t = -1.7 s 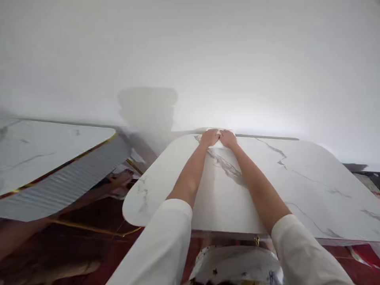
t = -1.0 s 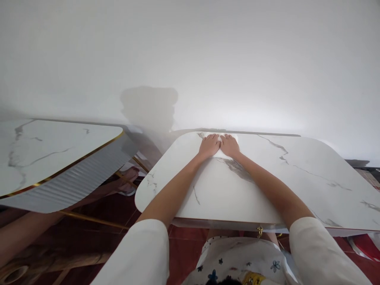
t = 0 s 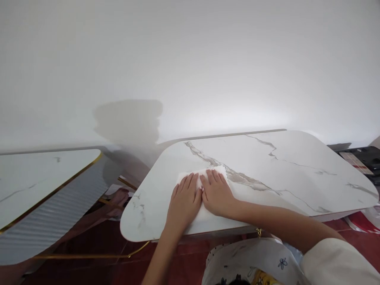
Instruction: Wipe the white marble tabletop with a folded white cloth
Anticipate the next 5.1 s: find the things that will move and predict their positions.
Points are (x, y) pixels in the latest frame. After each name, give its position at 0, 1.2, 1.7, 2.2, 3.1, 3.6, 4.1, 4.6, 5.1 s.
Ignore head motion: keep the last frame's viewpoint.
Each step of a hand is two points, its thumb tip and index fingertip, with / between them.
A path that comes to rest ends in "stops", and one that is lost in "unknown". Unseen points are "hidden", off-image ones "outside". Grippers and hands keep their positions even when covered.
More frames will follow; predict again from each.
folded white cloth: (201, 188) (215, 199) (214, 201) (215, 201) (216, 168) (214, 148) (219, 140) (224, 141) (226, 144)
left hand: (197, 188)/(197, 176) (210, 196)/(209, 181) (209, 202)/(210, 182) (209, 199)/(211, 182) (212, 165)/(213, 160) (211, 145)/(213, 143) (217, 137)/(218, 136) (222, 138)/(223, 135) (223, 141)/(224, 139)
right hand: (201, 190)/(200, 175) (220, 198)/(214, 181) (216, 208)/(211, 186) (218, 203)/(213, 183) (218, 165)/(214, 158) (216, 145)/(213, 142) (221, 137)/(219, 134) (226, 138)/(224, 135) (228, 141)/(226, 138)

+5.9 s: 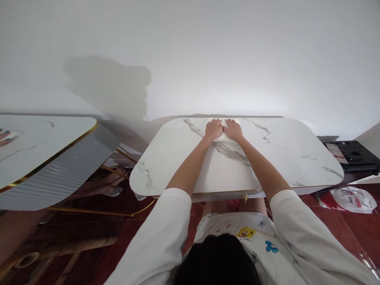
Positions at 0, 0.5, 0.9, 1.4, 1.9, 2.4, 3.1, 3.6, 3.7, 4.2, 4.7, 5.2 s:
folded white cloth: (223, 129) (225, 150) (222, 169) (230, 174) (233, 151) (229, 130) (236, 123) (237, 125) (237, 126) (238, 128) (238, 143) (239, 158)
left hand: (220, 125)/(223, 125) (221, 147)/(223, 139) (217, 165)/(218, 154) (227, 171)/(226, 158) (231, 148)/(231, 139) (228, 126)/(229, 123) (235, 119)/(236, 117) (236, 123)/(237, 119) (236, 123)/(237, 119) (236, 126)/(237, 122) (237, 140)/(237, 134) (238, 156)/(236, 147)
right hand: (224, 126)/(225, 121) (226, 148)/(227, 139) (224, 166)/(224, 154) (234, 171)/(231, 158) (237, 149)/(234, 141) (232, 127)/(230, 122) (239, 120)/(237, 118) (240, 123)/(238, 120) (240, 123)/(238, 120) (241, 126)/(239, 121) (241, 140)/(239, 133) (243, 156)/(240, 146)

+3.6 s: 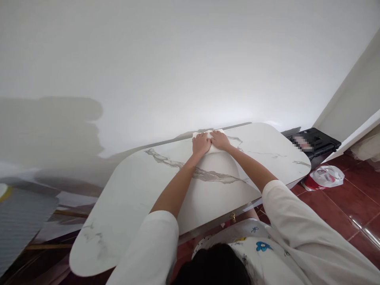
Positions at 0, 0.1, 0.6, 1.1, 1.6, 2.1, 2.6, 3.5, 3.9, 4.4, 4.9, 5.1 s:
folded white cloth: (210, 141) (210, 142) (211, 144) (213, 160) (218, 177) (226, 191) (228, 176) (217, 146) (215, 140) (218, 135) (222, 140) (224, 145)
left hand: (208, 140)/(208, 135) (208, 140)/(208, 135) (208, 142)/(209, 138) (211, 158)/(211, 151) (215, 175)/(212, 166) (221, 189)/(218, 177) (225, 173)/(225, 167) (214, 143)/(214, 139) (212, 137)/(212, 135) (216, 133)/(215, 131) (220, 138)/(218, 135) (222, 142)/(221, 138)
right hand: (212, 139)/(210, 135) (212, 139)/(210, 135) (213, 141)/(211, 137) (216, 156)/(212, 149) (220, 174)/(216, 164) (228, 187)/(221, 175) (231, 171)/(224, 161) (219, 141)/(215, 136) (217, 135)/(213, 131) (220, 132)/(217, 128) (223, 137)/(220, 132) (226, 140)/(222, 135)

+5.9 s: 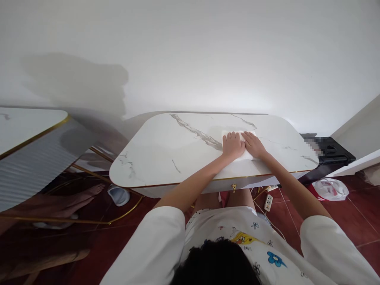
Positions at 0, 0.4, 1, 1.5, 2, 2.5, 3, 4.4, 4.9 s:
folded white cloth: (242, 145) (245, 156) (248, 146) (245, 135) (241, 125) (239, 120) (239, 122) (247, 149) (253, 154)
left hand: (241, 141)/(239, 136) (245, 152)/(243, 144) (248, 142)/(247, 137) (244, 130)/(243, 127) (239, 120)/(240, 119) (239, 116)/(239, 116) (240, 118)/(239, 115) (247, 146)/(245, 139) (252, 150)/(251, 142)
right hand: (244, 140)/(240, 134) (249, 152)/(245, 143) (251, 142)/(247, 135) (247, 130)/(243, 125) (243, 121)/(240, 116) (242, 117)/(239, 114) (242, 119)/(239, 114) (250, 145)/(246, 137) (255, 149)/(249, 140)

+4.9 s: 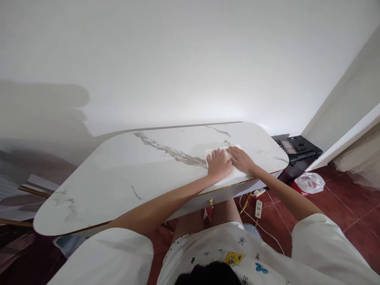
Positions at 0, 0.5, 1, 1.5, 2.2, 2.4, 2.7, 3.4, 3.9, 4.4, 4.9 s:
folded white cloth: (229, 163) (226, 147) (222, 137) (221, 131) (222, 131) (223, 132) (224, 136) (228, 145) (235, 157) (242, 163) (238, 151)
left hand: (227, 159)/(226, 151) (226, 142)/(225, 139) (223, 132)/(222, 130) (222, 127)/(221, 126) (222, 127)/(221, 126) (222, 129)/(221, 128) (223, 131)/(222, 130) (228, 141)/(226, 138) (236, 153)/(232, 147) (242, 160)/(240, 151) (239, 147)/(237, 143)
right hand: (230, 157)/(225, 149) (229, 142)/(224, 136) (225, 132)/(222, 127) (224, 127)/(221, 123) (224, 127)/(221, 123) (225, 128)/(222, 124) (226, 131)/(222, 127) (230, 140)/(226, 135) (237, 151)/(232, 145) (244, 158)/(239, 150) (242, 146)/(237, 141)

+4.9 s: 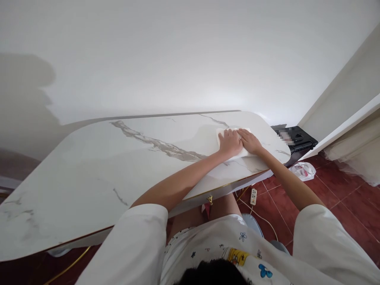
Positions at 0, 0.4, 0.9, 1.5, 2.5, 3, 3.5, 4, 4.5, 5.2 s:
folded white cloth: (237, 143) (231, 131) (228, 124) (227, 119) (235, 135) (245, 150) (251, 152) (240, 134) (234, 124) (233, 119)
left hand: (239, 139)/(236, 134) (232, 126)/(229, 123) (229, 119)/(226, 116) (228, 114)/(226, 114) (236, 131)/(233, 127) (247, 147)/(242, 138) (254, 148)/(248, 139) (243, 130)/(240, 126) (237, 118)/(235, 115) (237, 115)/(236, 114)
right hand: (241, 138)/(236, 132) (233, 126)/(227, 122) (231, 119)/(226, 115) (230, 115)/(226, 111) (238, 130)/(233, 124) (247, 144)/(241, 137) (252, 145)/(246, 138) (244, 129)/(239, 124) (239, 119)/(234, 114) (239, 115)/(235, 111)

